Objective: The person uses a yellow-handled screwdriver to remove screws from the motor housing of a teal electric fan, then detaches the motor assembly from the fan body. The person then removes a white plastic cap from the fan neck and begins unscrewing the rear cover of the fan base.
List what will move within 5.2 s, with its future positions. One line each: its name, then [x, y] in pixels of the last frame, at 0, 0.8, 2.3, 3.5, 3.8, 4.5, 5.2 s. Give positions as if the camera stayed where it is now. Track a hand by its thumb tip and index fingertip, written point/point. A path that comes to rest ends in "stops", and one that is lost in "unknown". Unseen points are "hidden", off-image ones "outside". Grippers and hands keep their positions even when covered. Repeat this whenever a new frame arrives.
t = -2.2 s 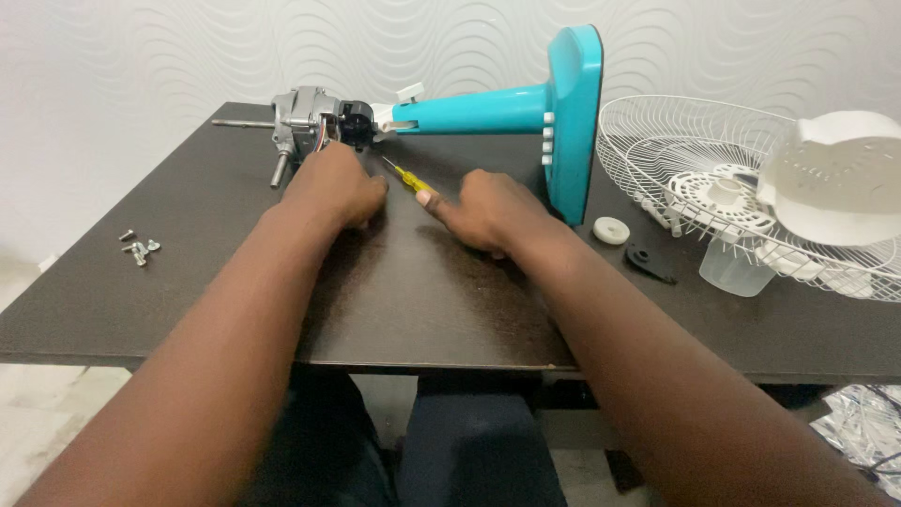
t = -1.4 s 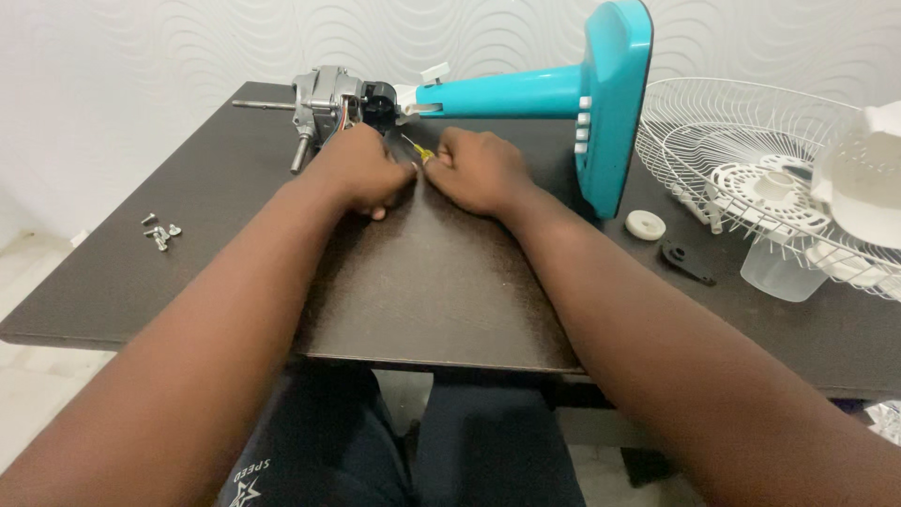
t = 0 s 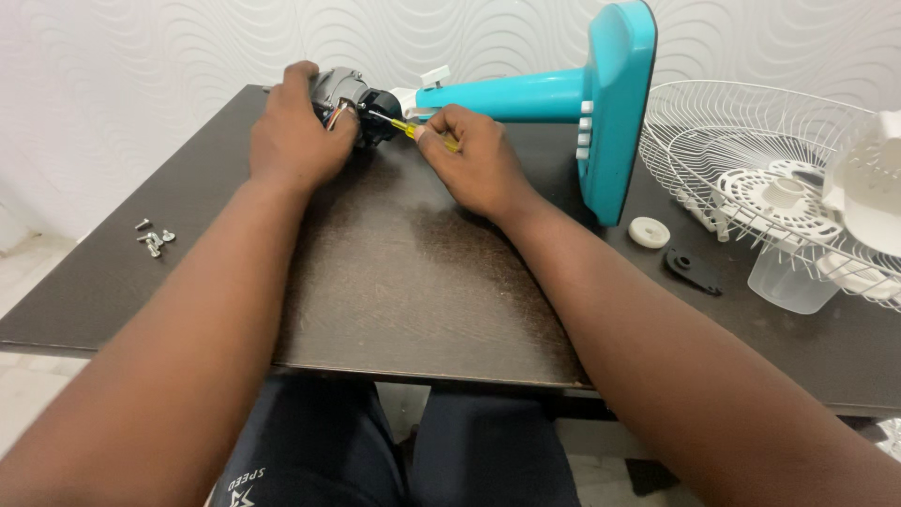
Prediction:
left hand: [348, 113]/[307, 67] [351, 122]/[316, 97] [358, 128]/[312, 89] [356, 128]/[314, 94] [368, 131]/[316, 89] [364, 116]/[316, 91] [355, 118]/[327, 73]
right hand: [417, 132]/[430, 143] [418, 126]/[431, 147] [406, 119]/[421, 155] [412, 131]/[416, 103] [412, 141]/[419, 93] [417, 126]/[424, 104] [415, 131]/[421, 105]

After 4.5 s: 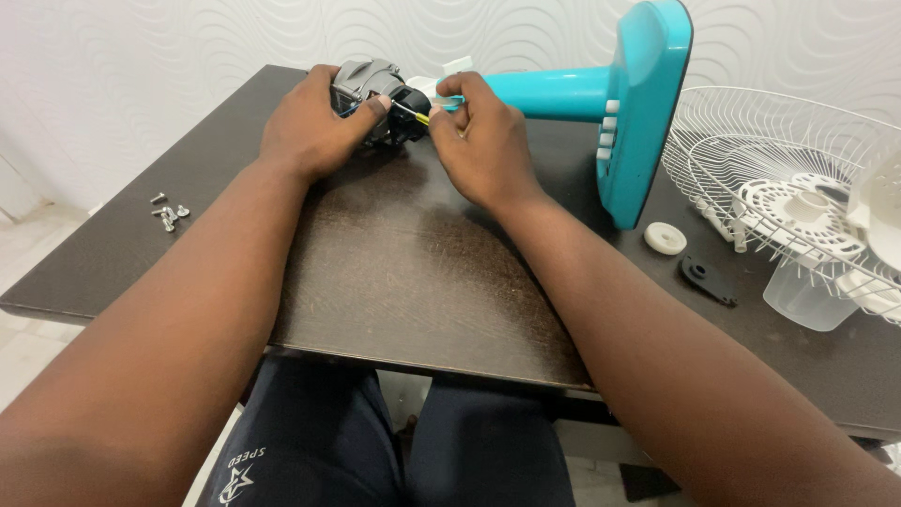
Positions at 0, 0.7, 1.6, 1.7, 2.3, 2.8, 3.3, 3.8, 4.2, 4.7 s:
left hand: [383, 104]/[336, 75] [374, 105]/[348, 57] [378, 104]/[377, 83] [377, 110]/[378, 90] [379, 111]/[357, 59] stops
right hand: [436, 116]/[444, 95] [434, 121]/[442, 95] [429, 128]/[437, 98] [429, 129]/[437, 93] [431, 129]/[438, 90] [430, 124]/[441, 83] [425, 121]/[446, 74] [426, 121]/[447, 75] [433, 127]/[446, 66] [431, 130]/[438, 69]

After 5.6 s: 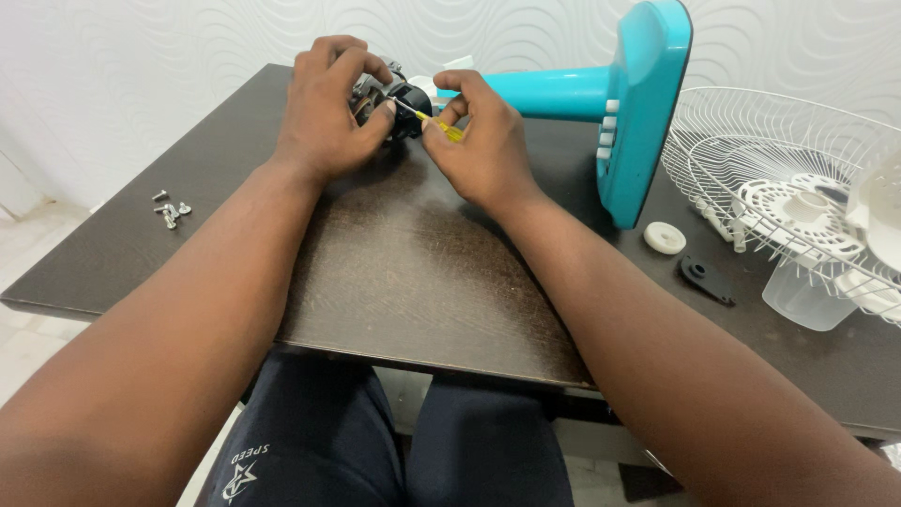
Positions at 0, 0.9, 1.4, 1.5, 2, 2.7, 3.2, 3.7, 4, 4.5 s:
left hand: [382, 112]/[380, 79] [392, 108]/[393, 93] [394, 111]/[386, 83] [394, 111]/[385, 79] [388, 113]/[392, 90] [395, 108]/[399, 96] stops

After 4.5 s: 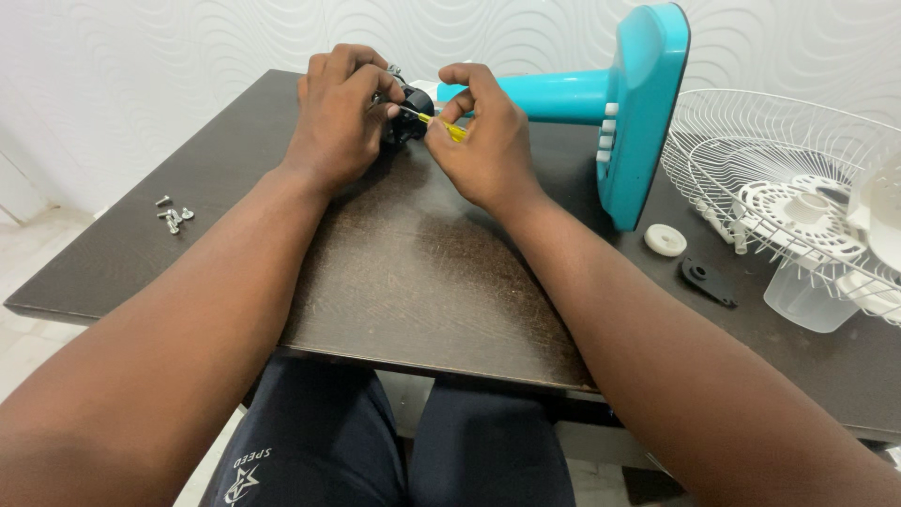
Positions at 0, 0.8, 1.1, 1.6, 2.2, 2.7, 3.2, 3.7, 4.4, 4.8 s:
yellow-handled screwdriver: [434, 123] [432, 119] [431, 121] [432, 121] [431, 127] [417, 168] [427, 181] [427, 181] [427, 181] [405, 168]
small silver screw: hidden hidden hidden hidden hidden [398, 109] [416, 128] [423, 134] [422, 141] hidden
left hand: [396, 109]/[397, 99] [391, 112]/[396, 95] [390, 111]/[397, 98] [386, 106]/[398, 96] [381, 94]/[388, 91] [389, 104]/[396, 102] [422, 123]/[420, 120] [409, 111]/[404, 104] [418, 136]/[413, 142] [367, 173]/[357, 173]
right hand: [436, 124]/[446, 72] [442, 119]/[446, 85] [441, 123]/[448, 87] [443, 120]/[451, 87] [443, 124]/[449, 91] [421, 169]/[425, 142] [420, 129]/[429, 137] [424, 140]/[433, 139] [424, 145]/[430, 145] [408, 175]/[416, 162]

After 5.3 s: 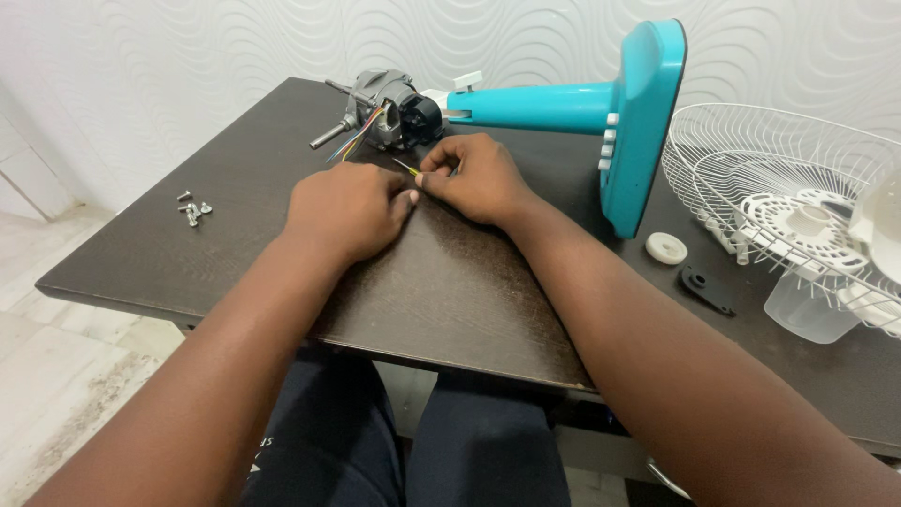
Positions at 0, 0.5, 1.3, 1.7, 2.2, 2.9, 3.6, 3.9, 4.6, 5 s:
yellow-handled screwdriver: [418, 175] [419, 173] [419, 174] [417, 173] [418, 173] [419, 173] [415, 173] [418, 171] [431, 148] [433, 142]
left hand: [410, 200]/[404, 192] [385, 189]/[362, 204] [331, 200]/[309, 216] [303, 201]/[280, 219] [263, 208]/[244, 229] [233, 221]/[211, 232] [331, 202]/[300, 212] [357, 168]/[319, 167] [342, 125]/[323, 144] [351, 125]/[328, 131]
right hand: [423, 180]/[428, 173] [423, 179]/[429, 172] [424, 180]/[429, 176] [423, 178]/[428, 174] [423, 178]/[428, 176] [426, 179]/[430, 176] [421, 183]/[428, 167] [427, 179]/[430, 167] [438, 145]/[444, 157] [435, 148]/[443, 156]

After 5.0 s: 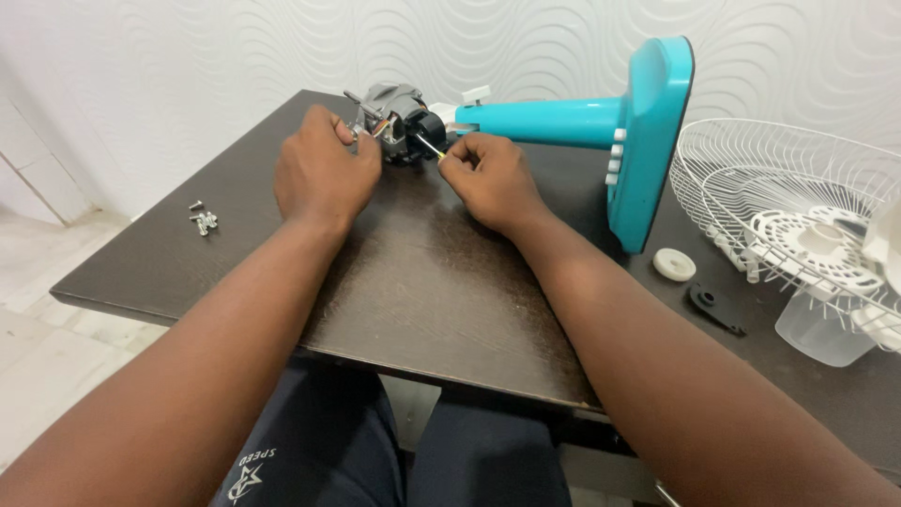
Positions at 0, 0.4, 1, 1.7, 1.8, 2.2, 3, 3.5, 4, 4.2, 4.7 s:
yellow-handled screwdriver: [443, 156] [446, 157] [461, 150] [478, 141] [475, 140] [476, 136] [496, 138] [472, 142] [465, 151] [443, 157] [427, 165]
grey fan motor with black bracket: [396, 123] [396, 122] [399, 122] [405, 120] [410, 125] [427, 134] [418, 138] [404, 133] [377, 128] stops
left hand: [363, 139]/[341, 144] [368, 128]/[354, 158] [397, 153]/[384, 135] [384, 147]/[388, 132] [390, 152]/[391, 134] [405, 149]/[410, 139] [406, 116]/[350, 83] [414, 123]/[377, 117] [388, 112]/[351, 108] [379, 104]/[340, 105] [383, 104]/[347, 111]
right hand: [445, 162]/[453, 170] [446, 162]/[454, 169] [446, 161]/[460, 155] [446, 162]/[462, 124] [440, 161]/[461, 105] [442, 153]/[453, 123] [465, 131]/[457, 137] [436, 148]/[443, 132] [438, 170]/[455, 157] [444, 166]/[442, 165] [427, 172]/[432, 163]

